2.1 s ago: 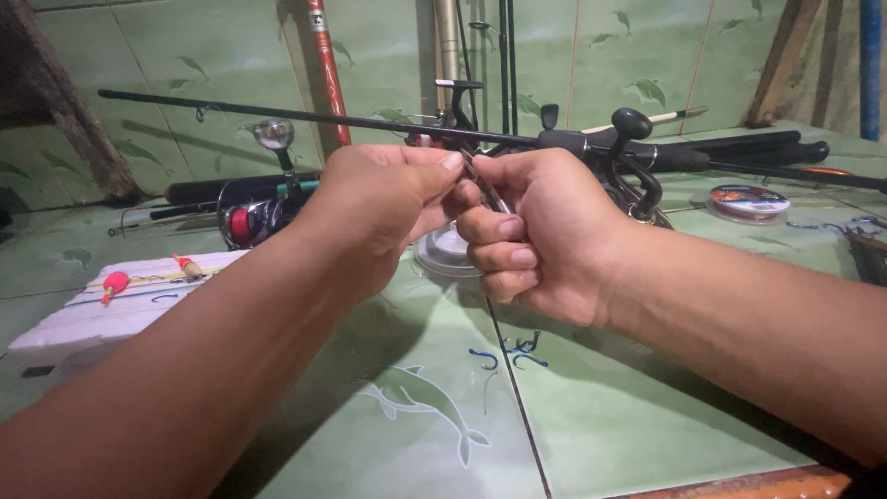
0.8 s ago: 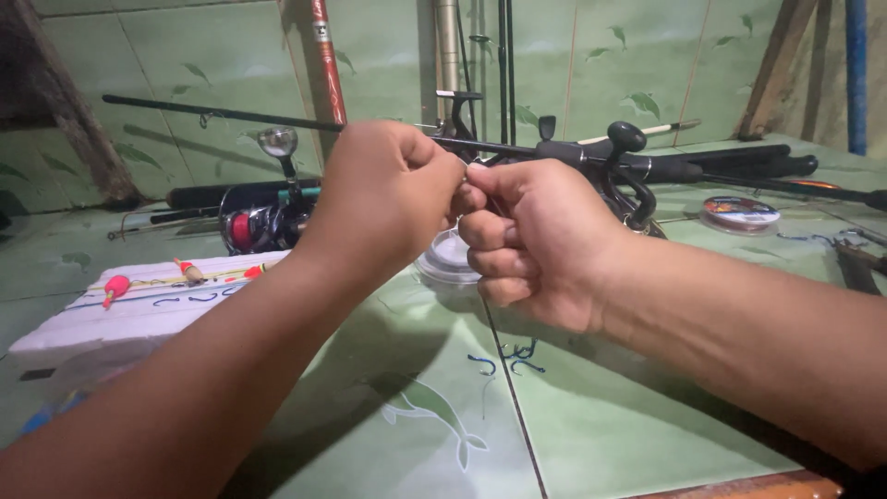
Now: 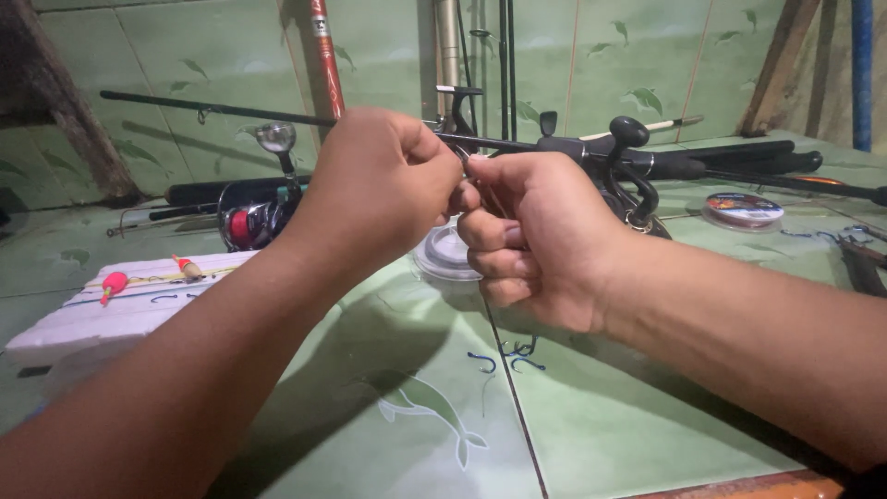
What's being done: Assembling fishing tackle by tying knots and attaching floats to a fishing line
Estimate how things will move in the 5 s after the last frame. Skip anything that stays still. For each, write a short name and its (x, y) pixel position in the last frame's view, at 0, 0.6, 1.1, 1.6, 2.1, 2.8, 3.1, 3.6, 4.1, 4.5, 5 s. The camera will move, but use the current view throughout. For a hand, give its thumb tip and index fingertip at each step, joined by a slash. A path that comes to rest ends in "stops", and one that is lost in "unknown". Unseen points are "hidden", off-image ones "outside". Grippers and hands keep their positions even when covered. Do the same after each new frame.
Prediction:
metal thread snips: (489, 195) (493, 199) (493, 190) (484, 187) (487, 195) (494, 200) (494, 199) (498, 197) (500, 173) (507, 157) (488, 160)
left hand: (442, 168)/(452, 189) (446, 166)/(451, 188) (442, 151)/(444, 179) (436, 158)/(447, 174) (438, 164)/(438, 180) (443, 159)/(438, 181) (442, 153)/(443, 175) (459, 165)/(458, 186) (442, 154)/(451, 167) (443, 241)/(440, 260) (416, 173)/(438, 129)
right hand: (479, 162)/(483, 200) (474, 166)/(488, 199) (483, 159)/(487, 190) (485, 157)/(479, 200) (479, 162)/(478, 203) (477, 162)/(488, 200) (478, 162)/(487, 202) (483, 159)/(490, 196) (508, 133)/(486, 184) (503, 119)/(493, 171) (491, 131)/(488, 182)

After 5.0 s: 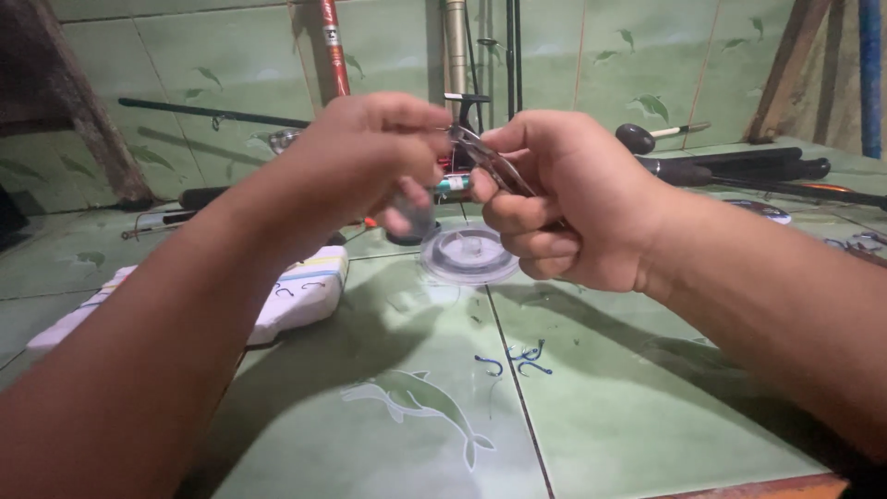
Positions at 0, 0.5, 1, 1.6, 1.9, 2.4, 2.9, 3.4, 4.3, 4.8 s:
metal thread snips: (498, 166) (507, 192) (547, 319) stops
left hand: (427, 179)/(448, 136) (442, 175)/(446, 171) (448, 215)/(454, 191) (531, 162)/(532, 153) (753, 122)/(754, 136) (844, 171)/(880, 170) (885, 60)/outside (510, 230)/(504, 233) (478, 338)/(486, 335) (470, 315)/(477, 328)
right hand: (500, 138)/(497, 187) (489, 173)/(499, 217) (491, 251)/(488, 256) (552, 142)/(567, 171) (806, 124)/(811, 162) outside outside (590, 298)/(606, 301) (577, 310)/(573, 305) (553, 312)/(553, 318)

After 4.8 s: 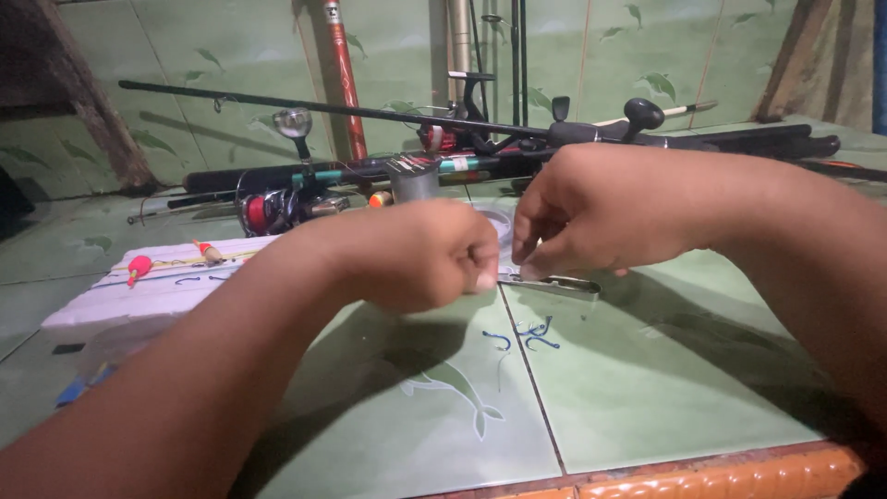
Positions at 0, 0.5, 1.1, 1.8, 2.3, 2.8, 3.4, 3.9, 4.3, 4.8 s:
blue fishing hook: (496, 338) (496, 338) (496, 338) (496, 338) (496, 338) (493, 341) (399, 321) (318, 303) (251, 288) (251, 288)
left hand: (465, 283)/(472, 296) (389, 231)/(381, 230) (282, 255)/(285, 263) (277, 252)/(289, 255) (458, 331)/(474, 319) (471, 338)/(472, 338) (290, 200)/(278, 210) (242, 282)/(239, 279) (240, 263)/(239, 267) (511, 331)/(516, 320)
right hand: (543, 277)/(543, 284) (490, 258)/(486, 262) (486, 279)/(485, 281) (492, 272)/(492, 274) (524, 272)/(513, 282) (520, 271)/(511, 280) (512, 273)/(503, 277) (509, 277)/(505, 279) (513, 269)/(502, 274) (526, 262)/(514, 271)

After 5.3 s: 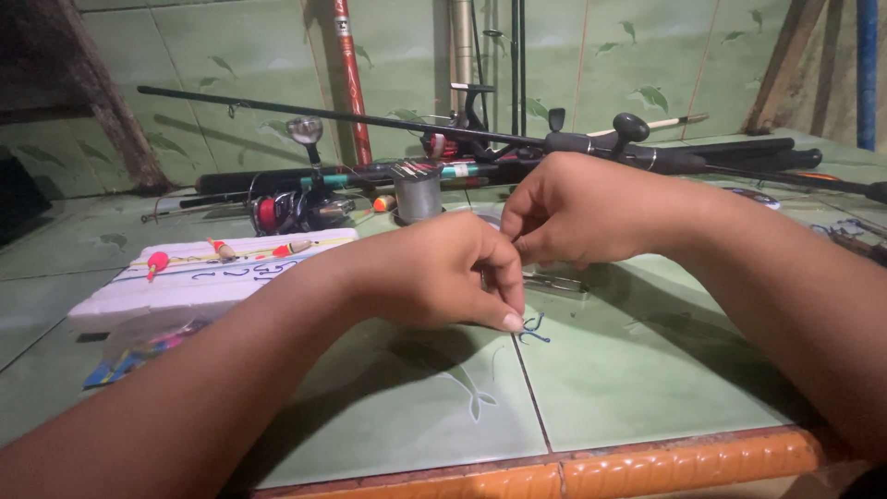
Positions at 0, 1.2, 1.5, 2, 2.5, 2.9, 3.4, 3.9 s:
blue fishing hook: (524, 326) (233, 281) stops
blue fishing hook: (536, 323) (536, 323) (536, 323) (536, 323) (529, 323) (362, 304) (199, 286) (198, 287)
left hand: (508, 325)/(509, 318) (226, 275)/(216, 274) (309, 236)/(293, 252) (507, 323)/(540, 321) (520, 325)/(527, 314) (304, 216)/(303, 228) (196, 274)/(186, 276) (215, 253)/(200, 260)

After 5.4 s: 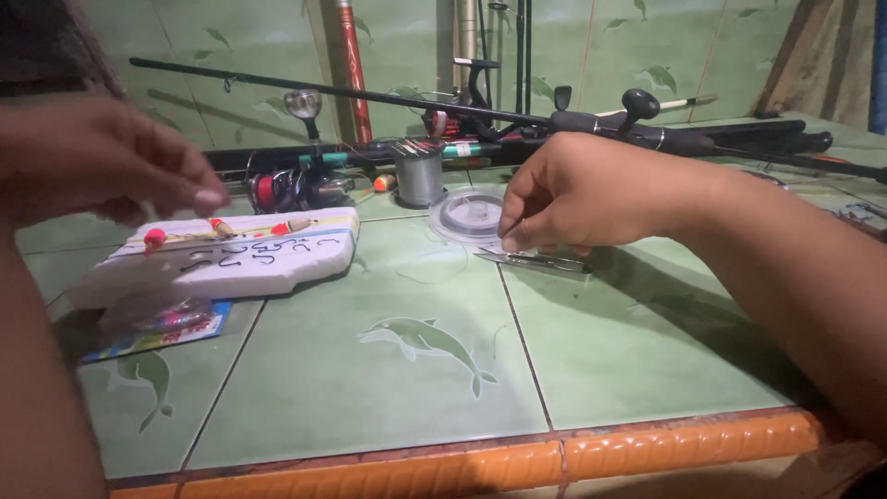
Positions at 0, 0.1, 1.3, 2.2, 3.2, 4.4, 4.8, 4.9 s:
wooden float with orange top and blue tip: (384, 182) (384, 182) (384, 182) hidden hidden (471, 179) (500, 121) (501, 117)
thin yellow-orange float stem: hidden hidden hidden hidden hidden (443, 153) (517, 72) (521, 64)
left hand: (214, 200)/(221, 216) (198, 219)/(209, 229) (312, 237)/(304, 243) (381, 170)/(376, 190) (377, 167)/(374, 181) (418, 136)/(429, 129) (389, 111)/(428, 111) (418, 110)/(449, 105)
right hand: (520, 248)/(517, 257) (520, 246)/(515, 254) (516, 248)/(510, 252) (517, 251)/(516, 252) (515, 253)/(511, 254) (484, 202)/(475, 174) (505, 127)/(493, 136) (506, 121)/(496, 124)

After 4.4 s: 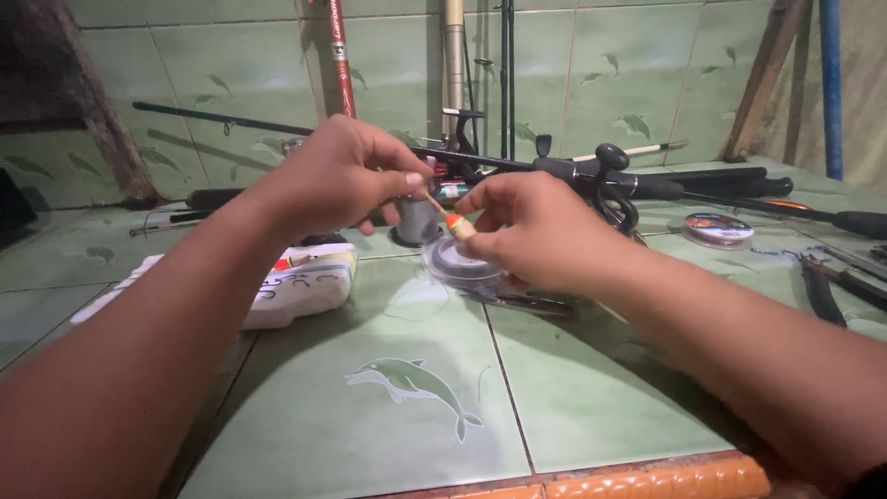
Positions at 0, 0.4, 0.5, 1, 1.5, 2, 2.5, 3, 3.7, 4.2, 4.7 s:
wooden float with orange top and blue tip: (460, 227) (486, 179) (486, 175) (475, 198) (457, 224) (451, 251) (404, 261) (434, 309) (503, 354) (504, 352) (503, 347)
thin yellow-orange float stem: (434, 202) (501, 135) (504, 128) hidden hidden hidden hidden hidden hidden (581, 347) (575, 343)
left hand: (411, 187)/(421, 180) (384, 166)/(420, 165) (411, 166)/(439, 160) (465, 230)/(468, 217) (453, 248)/(458, 230) (435, 262)/(427, 274) (382, 268)/(395, 284) (414, 317)/(422, 318) (517, 342)/(487, 347) (523, 339)/(483, 346) (509, 323)/(466, 332)
right hand: (472, 249)/(464, 221) (490, 184)/(480, 189) (491, 178)/(482, 179) (497, 178)/(480, 202) (490, 216)/(493, 257) (481, 254)/(491, 284) (500, 245)/(486, 244) (540, 292)/(518, 294) (576, 337)/(572, 324) (569, 343)/(572, 328) (561, 337)/(573, 327)

